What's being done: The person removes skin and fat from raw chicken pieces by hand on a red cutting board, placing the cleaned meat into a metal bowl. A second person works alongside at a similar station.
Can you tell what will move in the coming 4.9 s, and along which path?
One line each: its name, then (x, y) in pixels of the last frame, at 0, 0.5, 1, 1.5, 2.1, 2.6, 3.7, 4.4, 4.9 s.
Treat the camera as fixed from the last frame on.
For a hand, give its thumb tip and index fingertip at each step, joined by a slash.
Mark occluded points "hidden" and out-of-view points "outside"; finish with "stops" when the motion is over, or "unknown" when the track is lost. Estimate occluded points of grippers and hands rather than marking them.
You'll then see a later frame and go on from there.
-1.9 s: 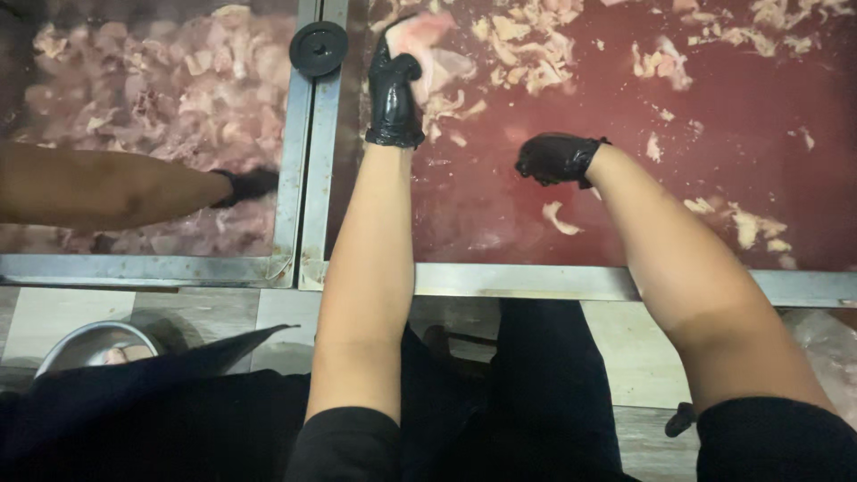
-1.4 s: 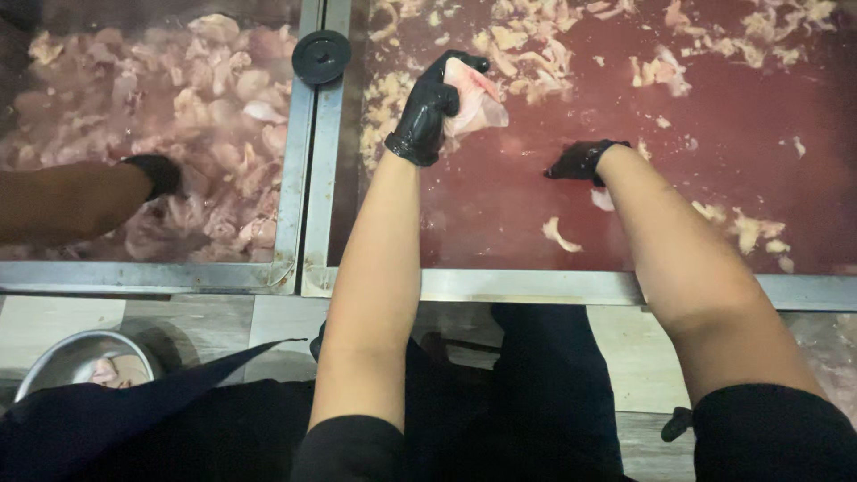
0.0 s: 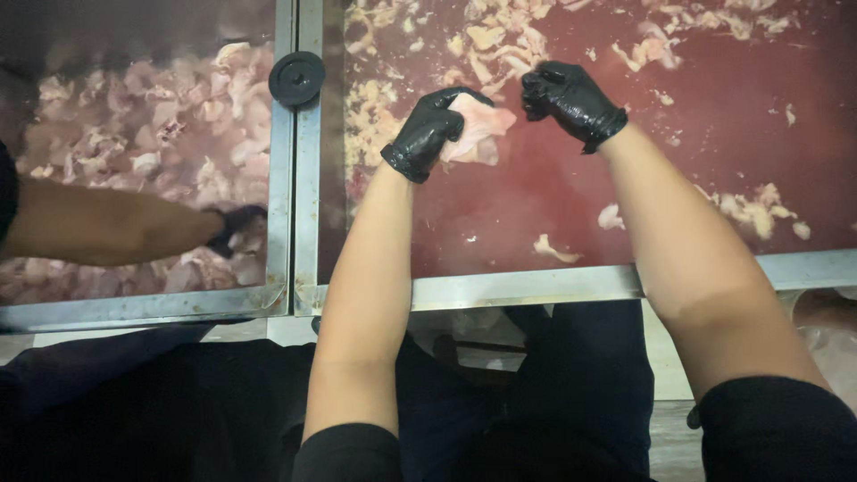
raw chicken thigh piece: (478, 130) (479, 123) (465, 92) (199, 166) hidden hidden hidden hidden hidden
raw chicken wing: hidden hidden hidden hidden hidden hidden (512, 96) (500, 111) (491, 99)
left hand: (456, 130)/(483, 107) (456, 129)/(480, 108) (449, 101)/(455, 70) (203, 126)/(175, 164) (485, 167)/(472, 157) (483, 178)/(477, 173) (510, 136)/(515, 140) (487, 130)/(486, 146) (480, 121)/(484, 122)
right hand: (525, 90)/(526, 99) (512, 99)/(515, 115) (491, 119)/(489, 129) (514, 168)/(537, 177) (547, 198)/(565, 199) (546, 213)/(556, 215) (508, 97)/(513, 78) (530, 87)/(539, 99) (536, 80)/(531, 87)

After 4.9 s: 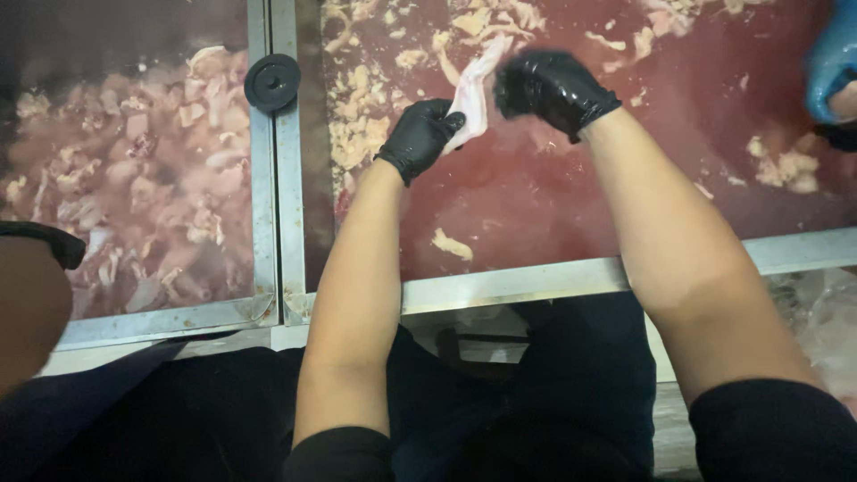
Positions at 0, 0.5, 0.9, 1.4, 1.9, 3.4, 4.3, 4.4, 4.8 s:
raw chicken wing: (473, 94) (489, 111) (470, 96) (490, 69) (501, 78) (462, 81) (464, 86) (453, 79) (446, 80)
left hand: (463, 116)/(468, 117) (472, 130)/(472, 123) (457, 117)/(447, 100) (464, 108)/(468, 77) (475, 97)/(479, 85) (458, 93)/(461, 68) (455, 102)/(464, 79) (446, 98)/(457, 77) (441, 87)/(448, 85)
right hand: (517, 71)/(513, 78) (533, 36)/(531, 52) (532, 83)/(526, 91) (486, 73)/(481, 87) (503, 85)/(498, 82) (496, 81)/(491, 70) (518, 80)/(521, 60) (544, 83)/(549, 64) (511, 55)/(505, 69)

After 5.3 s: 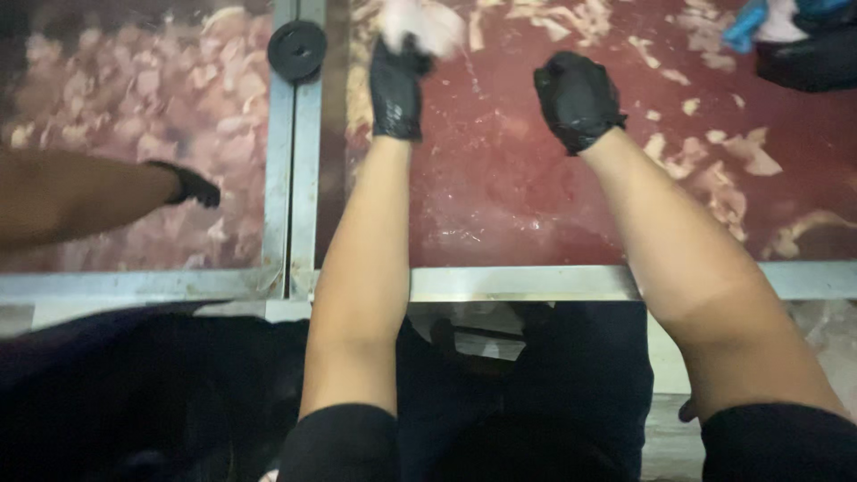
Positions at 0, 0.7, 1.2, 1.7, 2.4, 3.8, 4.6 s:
raw chicken drumstick: hidden hidden hidden hidden (512, 125) (481, 60) (434, 36)
left hand: (414, 31)/(407, 21) (338, 31)/(359, 18) (492, 155)/(477, 148) (499, 148)/(487, 144) (508, 143)/(510, 136) (491, 70)/(489, 61) (455, 63)/(447, 45)
right hand: (537, 71)/(543, 77) (546, 135)/(570, 152) (567, 193)/(592, 197) (557, 204)/(577, 202) (524, 128)/(522, 123) (489, 103)/(490, 90) (543, 92)/(552, 114)

